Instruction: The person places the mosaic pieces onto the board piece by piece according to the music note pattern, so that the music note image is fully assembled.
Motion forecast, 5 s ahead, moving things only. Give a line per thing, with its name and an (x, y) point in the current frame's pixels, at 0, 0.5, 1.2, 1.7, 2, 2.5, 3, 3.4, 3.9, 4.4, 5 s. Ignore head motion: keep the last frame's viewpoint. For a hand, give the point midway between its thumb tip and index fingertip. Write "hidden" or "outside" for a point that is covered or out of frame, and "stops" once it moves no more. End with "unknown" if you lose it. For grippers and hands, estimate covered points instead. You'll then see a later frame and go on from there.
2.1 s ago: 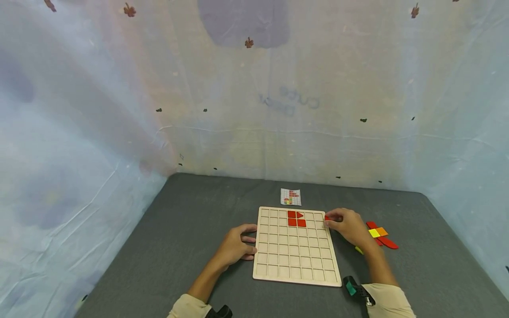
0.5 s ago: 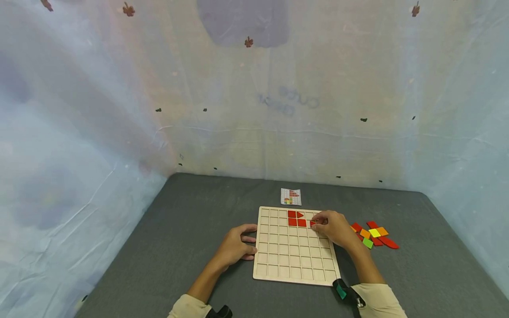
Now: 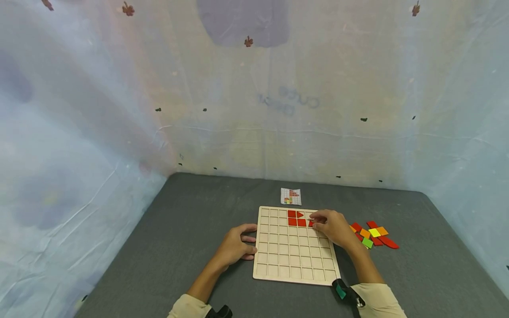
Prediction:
red square tile: (357, 227) (357, 227) (357, 227) (357, 227) (357, 227) (357, 227) (357, 227) (357, 226) (357, 225) (353, 220) (336, 218)
right hand: (309, 223) (307, 224) (317, 220) (336, 215) (346, 215) (355, 221) (357, 224) (358, 226) (358, 228) (352, 224) (334, 221)

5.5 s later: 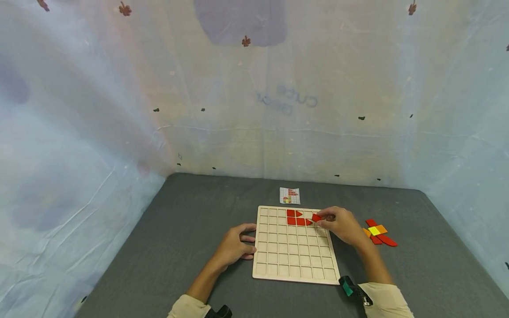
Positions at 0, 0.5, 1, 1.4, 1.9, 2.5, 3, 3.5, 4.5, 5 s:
red square tile: (317, 217) (305, 221) (298, 225) (296, 229) (293, 229) stops
right hand: (315, 221) (304, 224) (296, 228) (295, 231) (293, 231) (292, 231) (302, 226) (323, 221) (349, 232) (350, 232)

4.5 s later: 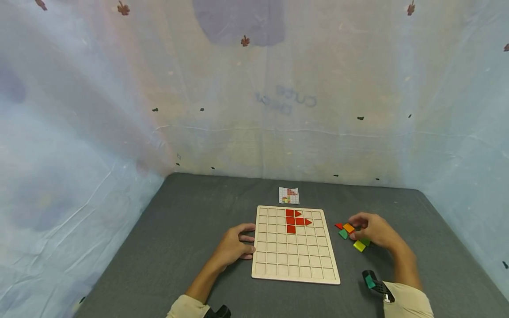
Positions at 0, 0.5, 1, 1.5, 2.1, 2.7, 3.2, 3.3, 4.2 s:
red square tile: (353, 233) (351, 230) (353, 230) (352, 227) (338, 224) (321, 222) (310, 225) (308, 225) (303, 230)
right hand: (348, 231) (348, 231) (353, 233) (351, 229) (336, 226) (318, 226) (308, 227) (306, 228) (301, 232)

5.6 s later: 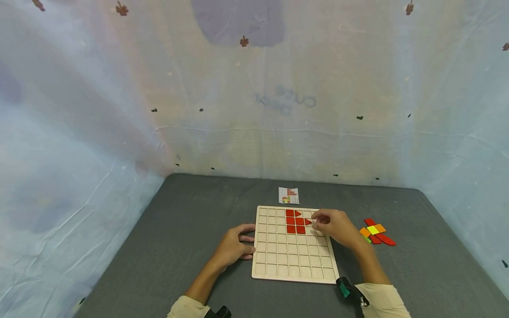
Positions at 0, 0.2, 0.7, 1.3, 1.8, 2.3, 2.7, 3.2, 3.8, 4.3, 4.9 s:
red square tile: (369, 222) (369, 222) (369, 222) (369, 222) (369, 222) (368, 222) (368, 222) (366, 220) (354, 218) (338, 218) (323, 221)
right hand: (310, 224) (318, 221) (338, 217) (358, 218) (368, 220) (369, 222) (369, 225) (365, 223) (351, 221) (335, 222) (320, 225)

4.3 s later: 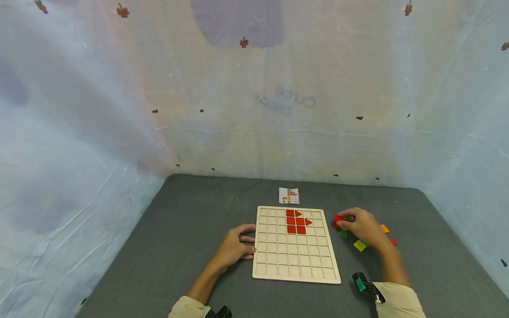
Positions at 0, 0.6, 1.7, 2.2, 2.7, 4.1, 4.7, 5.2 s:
red square tile: (338, 218) (323, 221) (311, 230) stops
right hand: (335, 222) (320, 225) (309, 232) (309, 231) (310, 230) (335, 221) (332, 226) (333, 229)

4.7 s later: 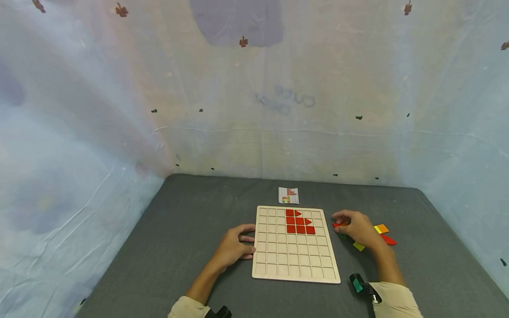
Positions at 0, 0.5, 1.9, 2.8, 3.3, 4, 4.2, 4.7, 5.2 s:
red triangle tile: (337, 224) (336, 227) (329, 224) (319, 228) stops
right hand: (331, 225) (333, 229) (324, 228) (315, 232) (316, 232) (319, 225) (327, 221) (349, 222) (359, 227)

